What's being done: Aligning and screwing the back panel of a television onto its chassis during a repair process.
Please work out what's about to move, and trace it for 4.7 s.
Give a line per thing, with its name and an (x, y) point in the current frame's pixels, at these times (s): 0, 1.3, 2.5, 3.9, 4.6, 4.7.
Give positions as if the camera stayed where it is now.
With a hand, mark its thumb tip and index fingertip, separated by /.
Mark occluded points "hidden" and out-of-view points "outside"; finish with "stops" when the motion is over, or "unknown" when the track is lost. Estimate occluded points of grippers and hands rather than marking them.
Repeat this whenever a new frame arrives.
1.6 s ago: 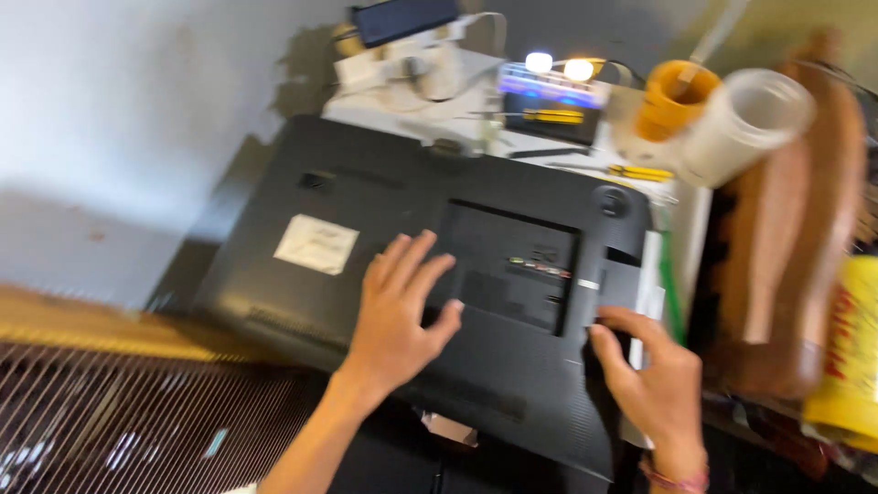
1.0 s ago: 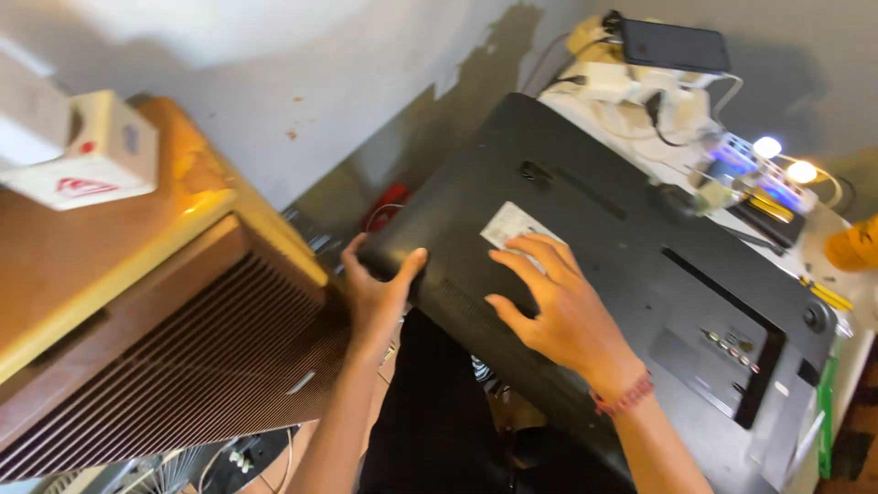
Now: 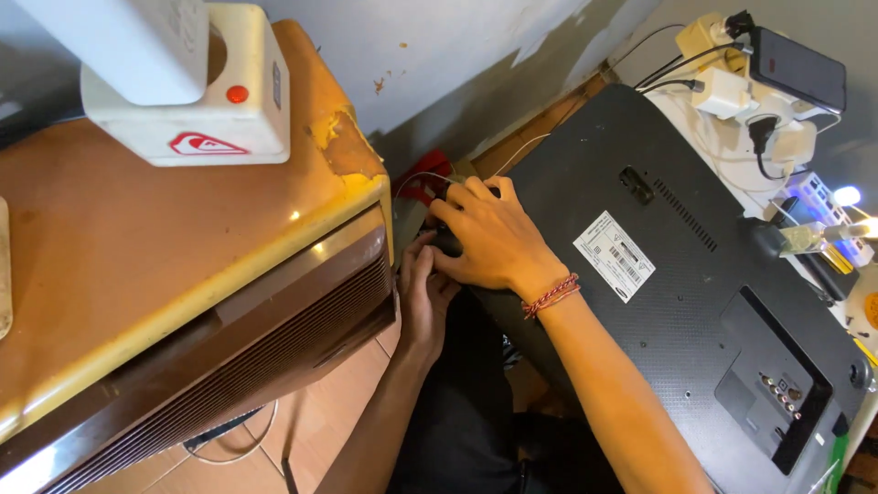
black television back panel: (665, 302) (689, 318) (686, 315) (707, 333) stops
left hand: (424, 247)/(434, 234) (468, 257)/(435, 231) (465, 263)/(436, 245) (666, 490)/(753, 422) (666, 492)/(749, 422) outside/(750, 423)
right hand: (433, 251)/(439, 220) (705, 200)/(729, 188) (767, 213)/(755, 214) (760, 240)/(786, 221) (784, 246)/(781, 222) (783, 246)/(785, 224)

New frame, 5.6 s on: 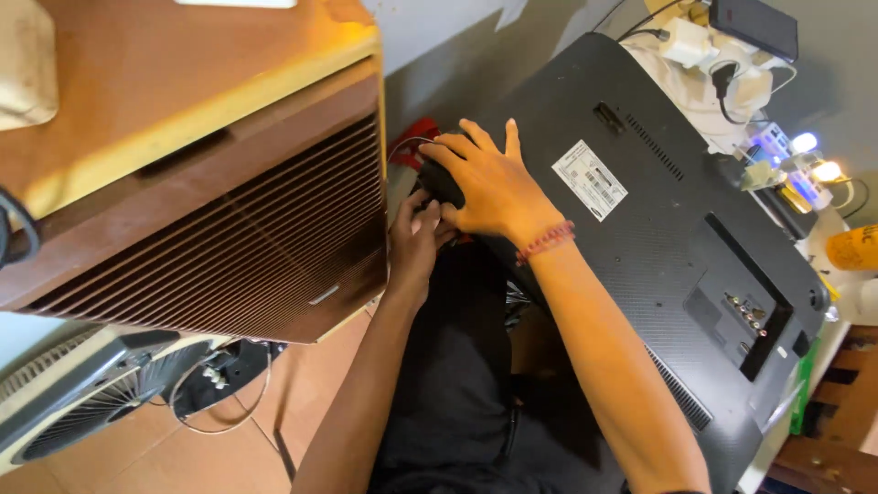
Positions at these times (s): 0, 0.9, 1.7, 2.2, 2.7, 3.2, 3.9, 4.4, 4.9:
black television back panel: (648, 247) (611, 240) (619, 232) (626, 228) (632, 230) (631, 229) (632, 230) (634, 231) (642, 236)
left hand: (437, 200)/(429, 188) (433, 207)/(428, 190) (466, 186)/(450, 180) (470, 180)/(452, 179) (482, 179)/(463, 181) (480, 179)/(465, 185) (469, 163)/(446, 184) (543, 238)/(515, 252) (540, 235)/(517, 246)
right hand: (447, 210)/(429, 152) (402, 164)/(408, 161) (428, 164)/(431, 140) (442, 147)/(446, 129) (468, 142)/(464, 126) (469, 142)/(464, 125) (469, 143)/(467, 125) (540, 241)/(537, 201) (568, 332)/(585, 268)

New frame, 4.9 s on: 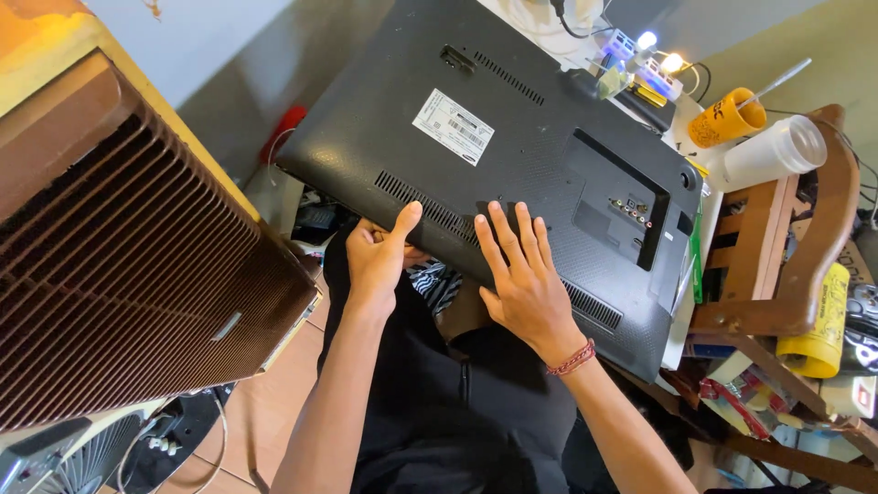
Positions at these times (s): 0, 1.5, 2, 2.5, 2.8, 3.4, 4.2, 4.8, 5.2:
black television back panel: (519, 172) (514, 173) (514, 176) (514, 175) (514, 173) (519, 155) (515, 143) (528, 155) (532, 153)
left hand: (422, 200)/(407, 217) (323, 146)/(306, 183) (303, 139)/(302, 173) (303, 143)/(301, 173) (307, 146)/(298, 171) (317, 151)/(305, 176) (337, 100)/(314, 99) (341, 61)/(337, 102) (380, 23)/(373, 56)
right hand: (485, 284)/(475, 219) (411, 231)/(358, 160) (412, 229)/(360, 160) (407, 237)/(359, 159) (372, 221)/(353, 147) (284, 125)/(328, 134) (326, 72)/(358, 76) (357, 32)/(393, 40) outside

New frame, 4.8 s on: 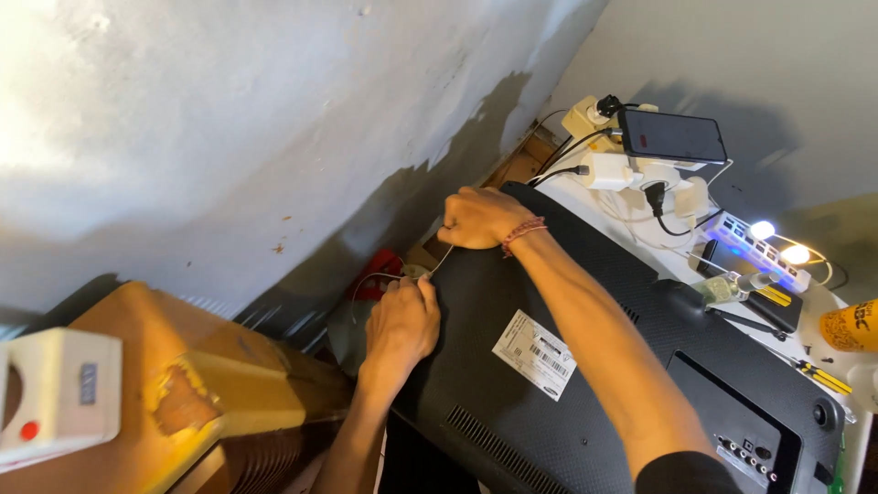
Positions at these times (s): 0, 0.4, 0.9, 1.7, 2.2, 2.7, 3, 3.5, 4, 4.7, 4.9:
black television back panel: (610, 387) (611, 390) (600, 399) (580, 418) (563, 395) (552, 403) (552, 405) (557, 393) (576, 402) (561, 389) (557, 389)
left hand: (422, 279)/(414, 298) (462, 241)/(452, 258) (490, 187)/(474, 214) (494, 190)/(480, 203) (503, 179)/(471, 205) (506, 175)/(458, 205) (497, 189)/(453, 218) (455, 219)/(427, 241) (589, 247)/(596, 227) (686, 270)/(639, 275) (689, 271)/(636, 277)
right hand: (440, 233)/(473, 243) (453, 188)/(481, 209) (506, 181)/(511, 188) (587, 205)/(592, 226) (602, 214)/(594, 236) (598, 214)/(591, 231) (596, 213)/(584, 230) (593, 215)/(584, 232) (624, 259)/(622, 243) (771, 326)/(751, 343) (767, 326)/(752, 347)

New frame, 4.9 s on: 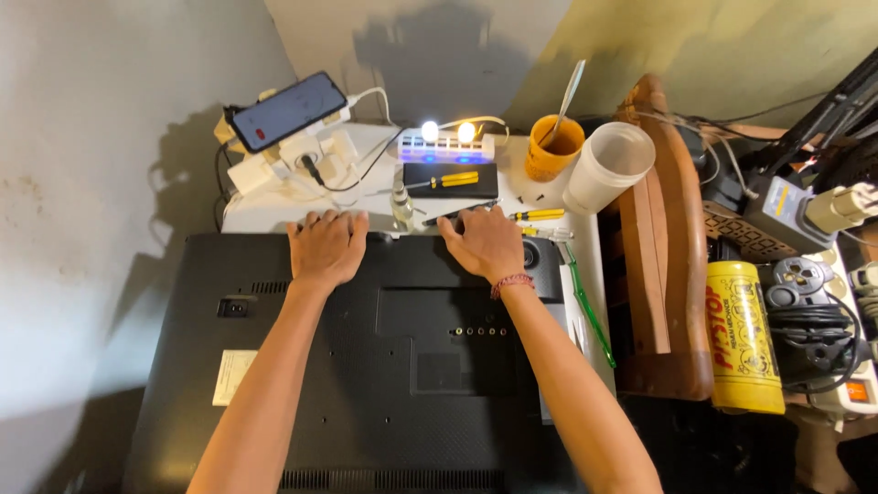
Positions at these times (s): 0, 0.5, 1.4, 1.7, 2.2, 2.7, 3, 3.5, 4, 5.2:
small black screw: (521, 199) (521, 199) (521, 199) (521, 199) (521, 199) (521, 199) (521, 199) hidden hidden (403, 252)
left hand: (364, 217)/(349, 242) (357, 218)/(341, 230) (540, 287)/(532, 264) (541, 287)/(532, 265) (526, 319)/(514, 275) (517, 306)/(516, 277) (512, 302)/(517, 276) (503, 290)/(518, 270) (503, 289)/(516, 268) (380, 302)/(396, 295)
right hand: (440, 221)/(465, 236) (495, 222)/(500, 236) (574, 294)/(556, 339) (585, 290)/(565, 341) (550, 304)/(544, 349) (525, 302)/(527, 335) (538, 231)/(544, 238) (527, 204)/(525, 209) (524, 202)/(521, 188) (409, 250)/(407, 252)

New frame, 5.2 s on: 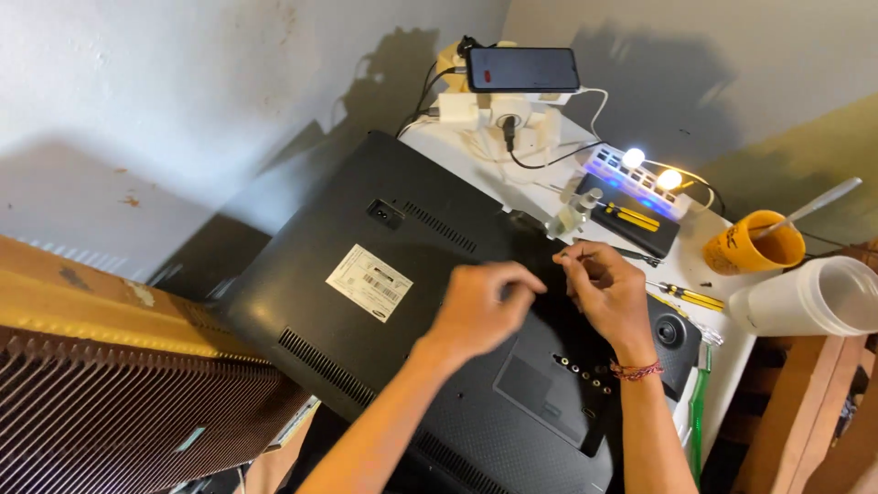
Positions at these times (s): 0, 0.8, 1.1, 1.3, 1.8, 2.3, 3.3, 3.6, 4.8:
small black screw: (560, 257) (516, 245) (413, 170) (392, 157) (375, 117) (365, 116) (361, 103) (364, 101) (355, 122)
left hand: (524, 291)/(543, 294) (416, 261)/(411, 214) (412, 244)/(396, 191) (403, 219)/(387, 174) (399, 217)/(384, 167) (360, 193)/(339, 157) (302, 206)/(287, 224) (349, 149)/(347, 177) (353, 140)/(362, 174)
right hand: (566, 259)/(564, 259) (520, 253)/(527, 250) (420, 177)/(417, 170) (398, 160)/(391, 156) (382, 122)/(379, 113) (372, 121)/(370, 113) (366, 105)/(367, 101) (368, 105)/(370, 101) (361, 128)/(355, 117)

